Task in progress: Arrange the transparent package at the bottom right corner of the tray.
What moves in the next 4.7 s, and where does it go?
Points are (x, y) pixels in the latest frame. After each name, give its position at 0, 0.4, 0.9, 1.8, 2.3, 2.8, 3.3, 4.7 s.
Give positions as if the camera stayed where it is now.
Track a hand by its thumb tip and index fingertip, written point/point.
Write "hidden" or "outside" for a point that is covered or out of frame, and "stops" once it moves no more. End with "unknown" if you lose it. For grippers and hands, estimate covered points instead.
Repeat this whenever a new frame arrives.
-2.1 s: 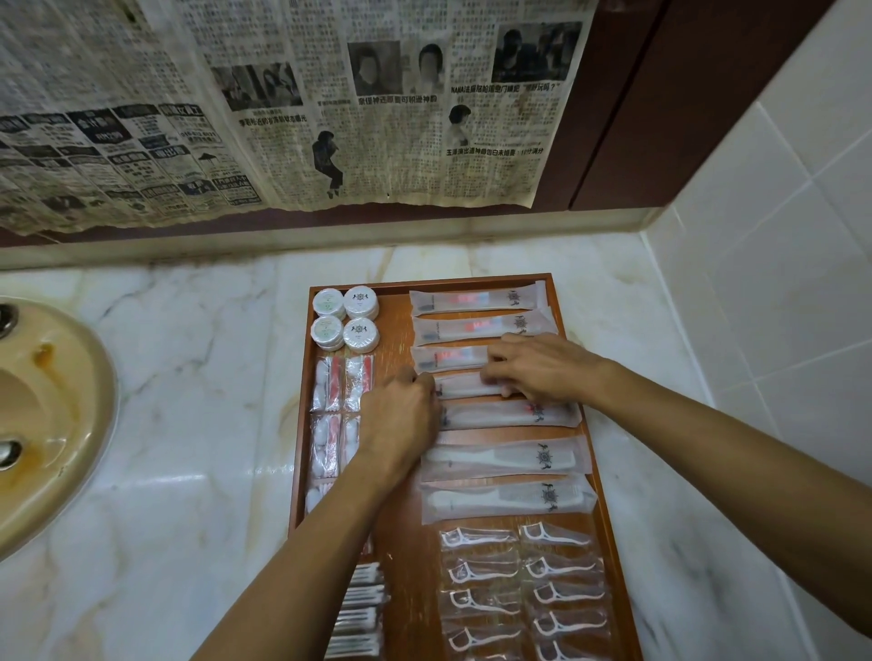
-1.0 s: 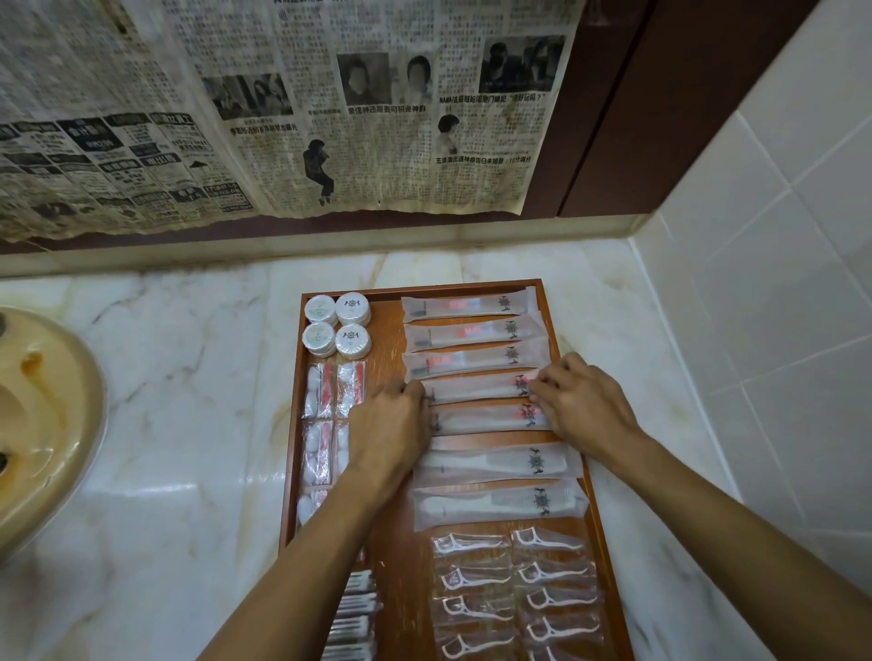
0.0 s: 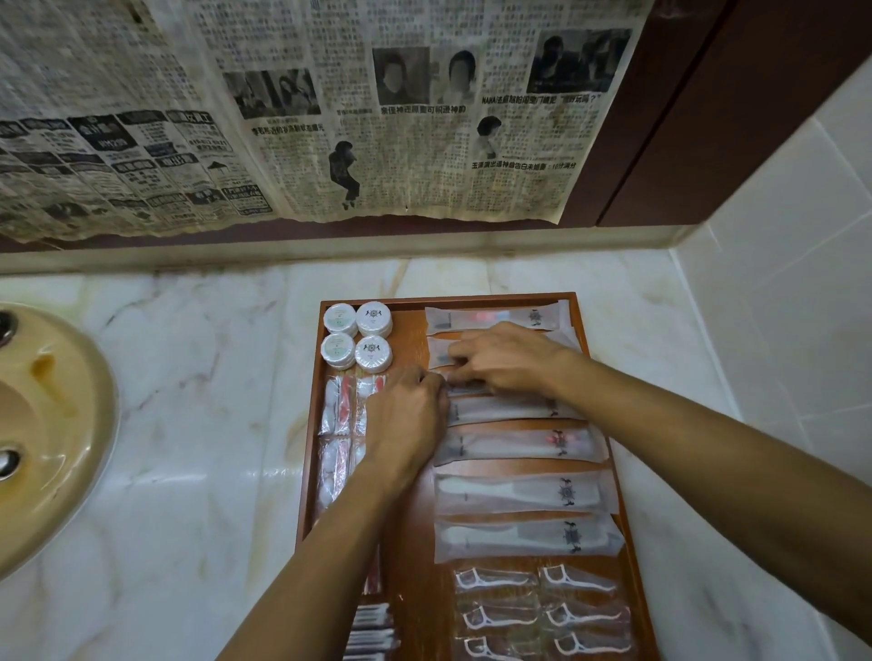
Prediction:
left hand: (437, 390)/(432, 397) (440, 385)/(435, 390) (440, 388)/(435, 396) (439, 389)/(434, 392) (439, 389)/(432, 393) (442, 361)/(432, 359) (436, 371)/(437, 368) (434, 374)/(437, 370)
right hand: (466, 369)/(445, 380) (476, 374)/(473, 381) (515, 367)/(515, 374) (587, 360)/(562, 351) (544, 394)/(545, 389) (543, 377)/(543, 369) (502, 343)/(483, 348) (548, 350)/(542, 349)

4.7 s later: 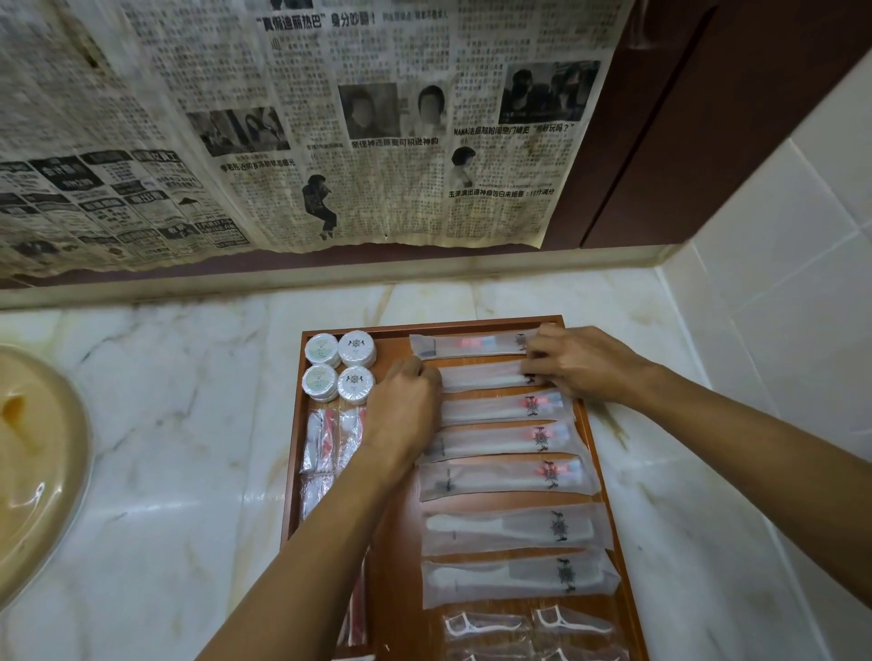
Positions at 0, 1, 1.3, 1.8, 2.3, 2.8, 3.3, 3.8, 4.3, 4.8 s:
left hand: (420, 403)/(422, 399) (422, 360)/(422, 360) (422, 356)/(422, 357) (421, 360)/(421, 359) (424, 352)/(422, 350) (406, 335)/(405, 351) (408, 339)/(407, 351) (422, 372)/(411, 379) (423, 369)/(415, 378) (413, 394)/(414, 404)
right hand: (536, 375)/(530, 374) (463, 342)/(466, 350) (475, 343)/(477, 349) (516, 343)/(520, 344) (528, 332)/(521, 328) (532, 349)/(514, 341) (545, 356)/(532, 347) (532, 386)/(530, 379) (532, 384)/(526, 373) (545, 419)/(534, 401)

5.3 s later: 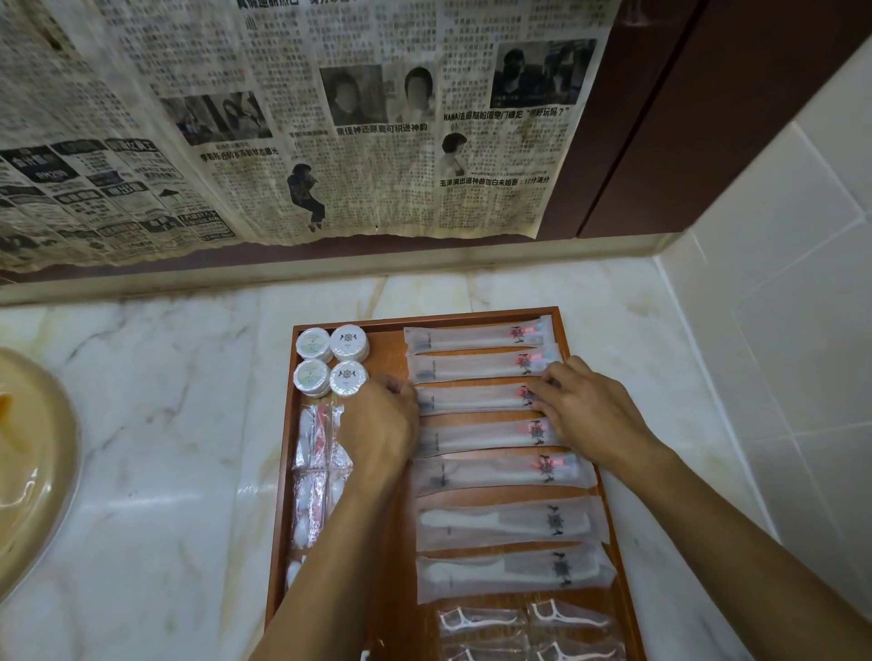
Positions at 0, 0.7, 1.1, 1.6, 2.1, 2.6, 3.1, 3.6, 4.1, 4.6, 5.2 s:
left hand: (401, 379)/(407, 392) (409, 422)/(405, 426) (408, 418)/(405, 424) (419, 457)/(407, 462) (410, 456)/(414, 475) (408, 454)/(414, 474) (408, 458)/(411, 471) (457, 547)/(443, 497) (449, 583)/(445, 533) (448, 576)/(438, 531) (447, 568)/(435, 532)
right hand: (547, 415)/(535, 392) (549, 447)/(540, 428) (549, 442)/(540, 422) (543, 486)/(539, 469) (547, 481)/(538, 464) (564, 480)/(544, 454) (569, 482)/(548, 450) (565, 547)/(556, 530) (577, 581)/(553, 542) (578, 565)/(553, 533) (577, 555)/(556, 533)

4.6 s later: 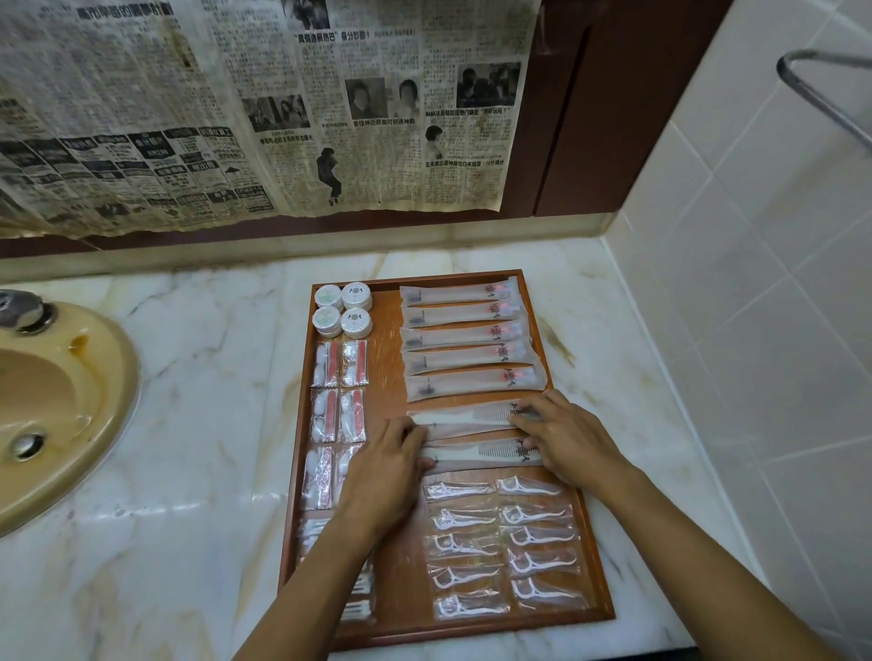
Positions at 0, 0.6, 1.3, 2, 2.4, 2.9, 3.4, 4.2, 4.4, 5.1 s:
left hand: (433, 455)/(425, 428) (432, 448)/(423, 429) (430, 450)/(422, 428) (427, 450)/(422, 427) (426, 452)/(420, 429) (426, 450)/(414, 428) (429, 450)/(414, 428) (318, 447)/(316, 440) (315, 454)/(313, 440) (298, 455)/(307, 426)
right hand: (538, 458)/(517, 431) (537, 451)/(519, 432) (528, 443)/(514, 411) (537, 460)/(522, 433) (547, 543)/(545, 540) (564, 611)/(556, 601) (573, 618)/(551, 597) (396, 491)/(389, 478) (376, 481)/(357, 456) (363, 484)/(350, 459)

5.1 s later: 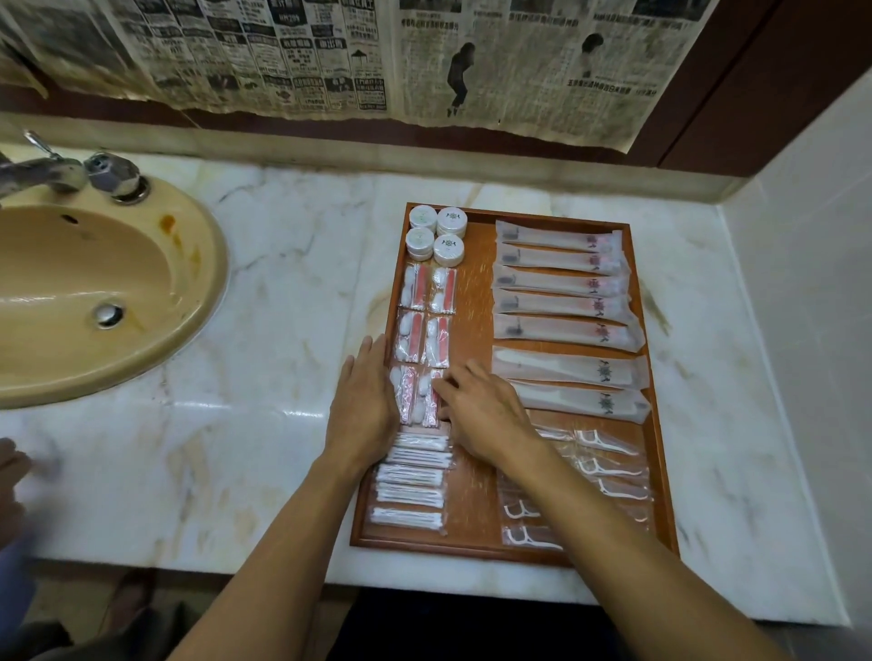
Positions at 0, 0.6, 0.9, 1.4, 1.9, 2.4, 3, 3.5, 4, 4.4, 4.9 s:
left hand: (413, 363)/(402, 341) (410, 338)/(399, 321) (404, 335)/(397, 319) (414, 335)/(400, 313) (408, 335)/(400, 315) (409, 339)/(396, 313) (389, 369)/(372, 334) stops
right hand: (444, 408)/(433, 382) (467, 353)/(452, 324) (461, 350)/(450, 316) (464, 321)/(456, 299) (456, 300)/(448, 275) (456, 299)/(447, 274) (456, 435)/(447, 411) (404, 513)/(416, 424) (393, 512)/(410, 426) (403, 491)/(419, 419) (405, 477)/(414, 427)

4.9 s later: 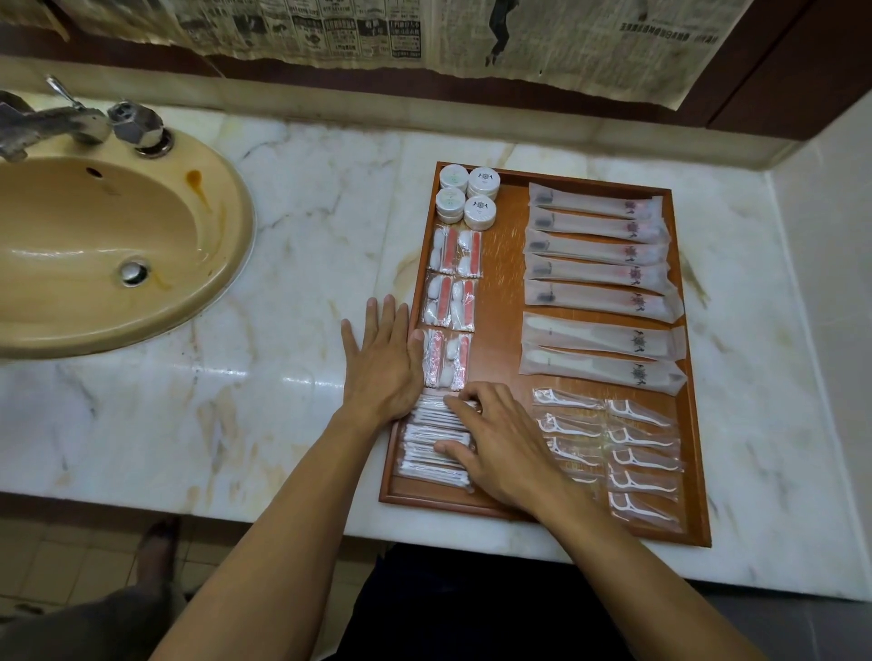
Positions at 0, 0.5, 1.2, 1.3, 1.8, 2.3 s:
right hand: (435, 438)/(443, 391) (439, 436)/(445, 388) (487, 409)/(477, 393) (480, 382)/(472, 364) (475, 363)/(471, 337) (475, 368)/(475, 338)

